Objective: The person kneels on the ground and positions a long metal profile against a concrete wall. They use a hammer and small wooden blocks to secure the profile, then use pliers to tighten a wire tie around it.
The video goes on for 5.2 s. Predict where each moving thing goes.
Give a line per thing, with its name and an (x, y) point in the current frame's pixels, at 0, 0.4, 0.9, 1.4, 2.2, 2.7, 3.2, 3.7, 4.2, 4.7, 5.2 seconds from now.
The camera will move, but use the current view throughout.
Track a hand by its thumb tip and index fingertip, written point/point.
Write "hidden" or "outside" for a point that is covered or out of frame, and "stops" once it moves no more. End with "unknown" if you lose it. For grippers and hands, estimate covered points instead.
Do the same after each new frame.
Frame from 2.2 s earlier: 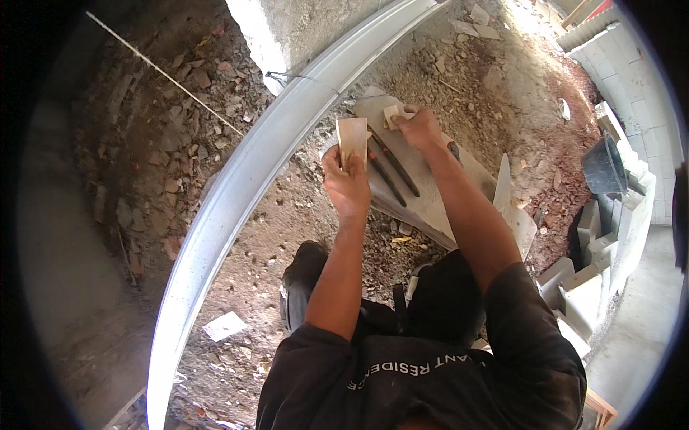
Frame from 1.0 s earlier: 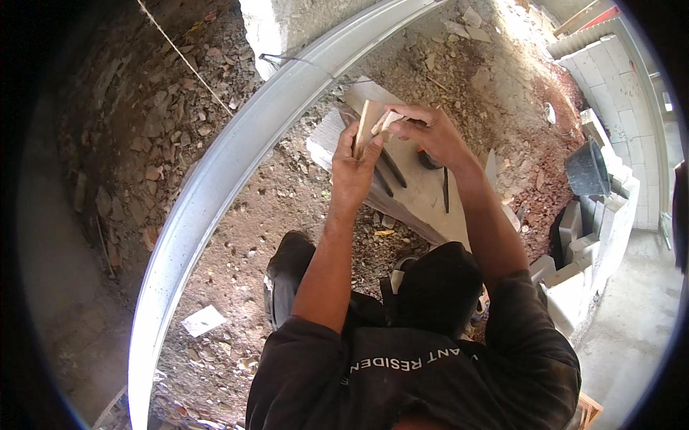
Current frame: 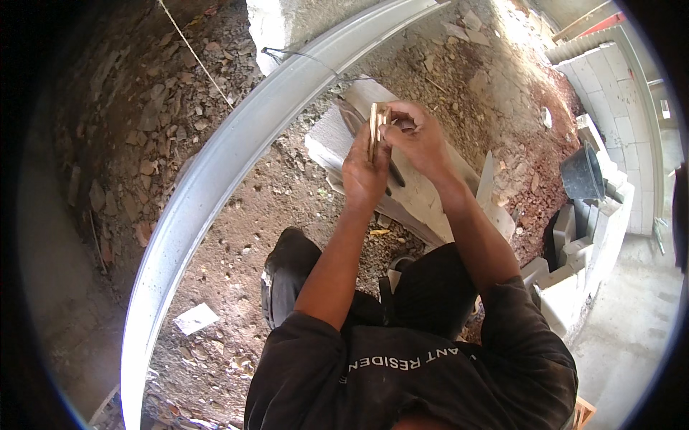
long wooden block: (374, 130) (374, 131) (396, 144) (409, 44) (343, 14) (327, 35) (327, 36) (329, 36) (343, 32) stops
short wooden block: (383, 119) (382, 123) (407, 148) (434, 54) (362, 11) (341, 31) (340, 30) (340, 37) hidden hidden hidden
left hand: (390, 146)/(371, 121) (387, 147)/(367, 126) (402, 163)/(398, 141) (381, 131)/(364, 112) (381, 139)/(377, 134) (341, 116)/(348, 117) (315, 77)/(327, 71) (301, 77)/(311, 62) (300, 76)/(311, 62) (298, 74)/(308, 59) (297, 71)/(308, 55)
right hand: (385, 129)/(387, 111) (384, 132)/(388, 112) (422, 151)/(412, 124) (443, 51)/(434, 27) (361, 3)/outside (337, 27)/(320, 14) (331, 27)/(315, 10) (326, 33)/(324, 15) (329, 37)/(341, 20) (332, 29)/(345, 21) (330, 32)/(338, 24)

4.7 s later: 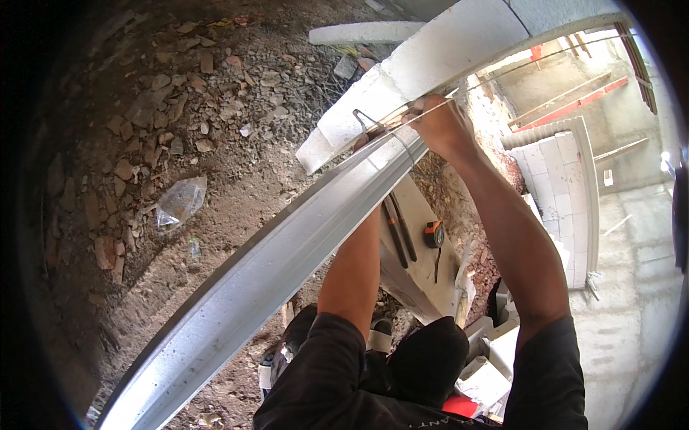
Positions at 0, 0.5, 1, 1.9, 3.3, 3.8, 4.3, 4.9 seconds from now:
pliers with black and orange handles: (396, 224) (396, 224) (396, 224) (396, 224) (396, 224) (396, 223) (425, 224) (445, 204)
left hand: (349, 140)/(360, 128) (350, 136)/(361, 124) (352, 139)/(363, 126) (365, 129)/(376, 116) (354, 136)/(364, 123) (359, 141)/(361, 126) (358, 146)/(360, 129) (353, 143)/(366, 127)
right hand: (409, 118)/(417, 113) (409, 121)/(413, 114) (402, 125)/(408, 120) (400, 127)/(404, 120) (415, 119)/(418, 115) (390, 249)/(404, 218) (433, 254)/(433, 247) (456, 237)/(454, 213)

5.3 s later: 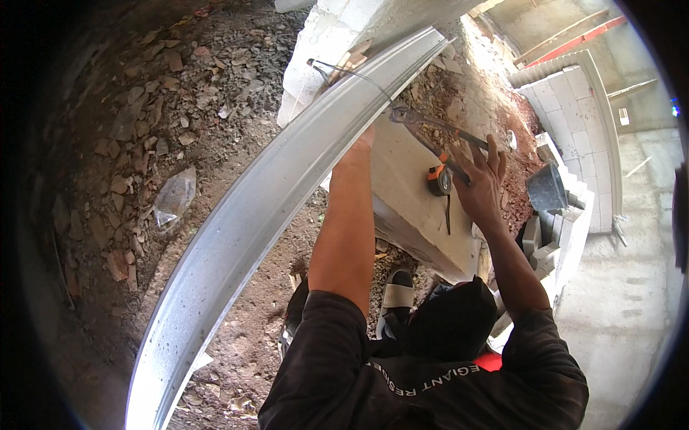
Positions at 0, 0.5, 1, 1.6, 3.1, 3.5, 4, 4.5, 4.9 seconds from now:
pliers with black and orange handles: (439, 140) (438, 140) (432, 153) (434, 152) (395, 99) (411, 157) (425, 153) (440, 168) hidden
left hand: (323, 94)/(336, 76) (327, 92)/(337, 79) (327, 90)/(338, 79) (412, 122)/(440, 136) (437, 93)/(418, 92) (415, 148)/(406, 142) (421, 159)/(398, 148) (324, 195)/(337, 191) (166, 218)/(190, 188)
right hand: (458, 174)/(454, 147) (462, 173)/(469, 147) (454, 172)/(447, 183) (448, 167)/(435, 168) (425, 92)/(422, 73) (430, 178)/(421, 193) (443, 181)/(445, 186) (435, 191)/(441, 194) (332, 222)/(308, 177)

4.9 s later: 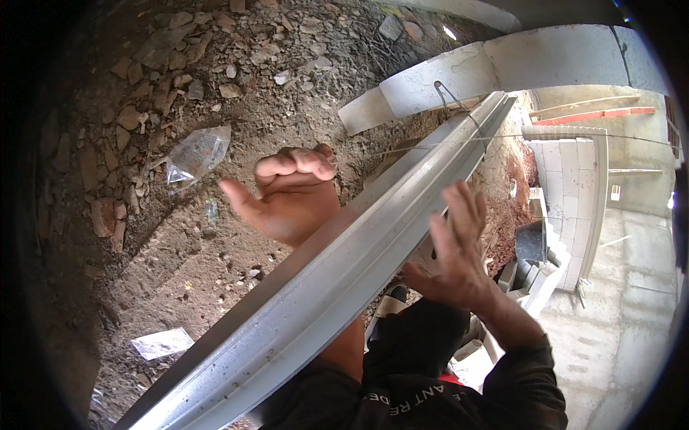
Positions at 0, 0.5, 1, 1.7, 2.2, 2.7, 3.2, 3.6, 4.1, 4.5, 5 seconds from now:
left hand: (219, 192)/(288, 169) (214, 206)/(324, 211) (210, 207)/(329, 192) (202, 204)/(330, 189) (203, 197)/(331, 179) (330, 133)/(372, 165) (343, 132)/(378, 169) (342, 131)/(378, 170) (345, 131)/(380, 170) (352, 133)/(390, 168) (352, 134)/(388, 169)
right hand: (418, 246)/(429, 205) (402, 226)/(386, 190) (397, 228)/(383, 193) (390, 232)/(375, 195) stops

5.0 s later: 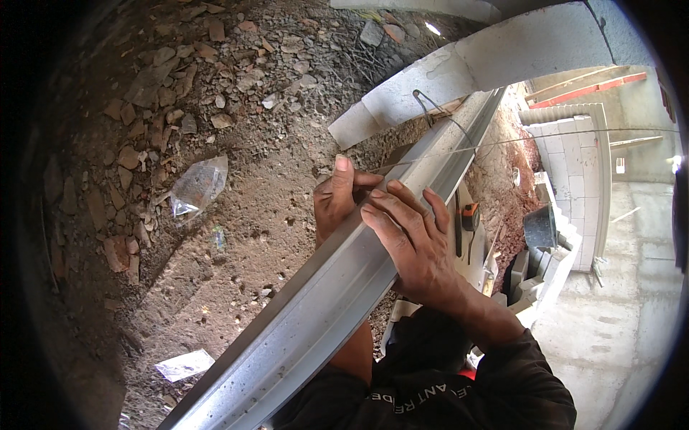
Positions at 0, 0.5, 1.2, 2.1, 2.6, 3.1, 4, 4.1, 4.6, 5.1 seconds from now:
pliers with black and orange handles: (458, 224) (458, 224) (458, 224) (449, 211) (468, 200) (477, 194) (473, 156) (471, 149) (476, 181) (465, 151)
left hand: (336, 157)/(376, 185) (343, 182)/(368, 185) (406, 203)/(412, 179) (458, 193)/(434, 177) (480, 178)/(440, 159) (483, 168)/(464, 162) (496, 149)/(482, 141) (497, 151)/(477, 136) (489, 160)/(489, 165) (495, 151)/(478, 143)

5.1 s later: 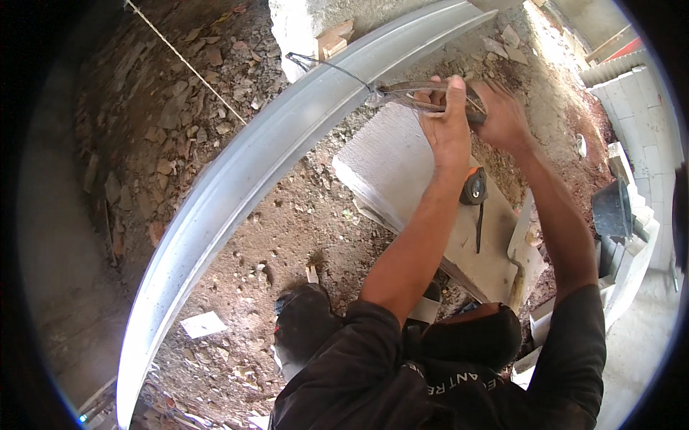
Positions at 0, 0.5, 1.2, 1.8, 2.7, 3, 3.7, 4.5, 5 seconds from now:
pliers with black and orange handles: (428, 97) (431, 138) (434, 159) (419, 163) (471, 175) (463, 193) (420, 196) (428, 197) (544, 222)
left hand: (457, 82)/(443, 82) (445, 135)/(455, 122) (433, 125)/(447, 150) (432, 141)/(437, 164) (470, 172)/(462, 170) (462, 173)/(441, 162) (510, 205)/(486, 160) (507, 205)/(499, 173) (531, 288)/(514, 248)
right hand: (466, 114)/(469, 83) (462, 173)/(459, 183) (451, 209)/(455, 171) (439, 191)/(441, 196) (488, 214)/(488, 208) (462, 219)/(462, 219) (439, 226)/(450, 194) (448, 230)/(452, 208) (479, 292)/(474, 287)

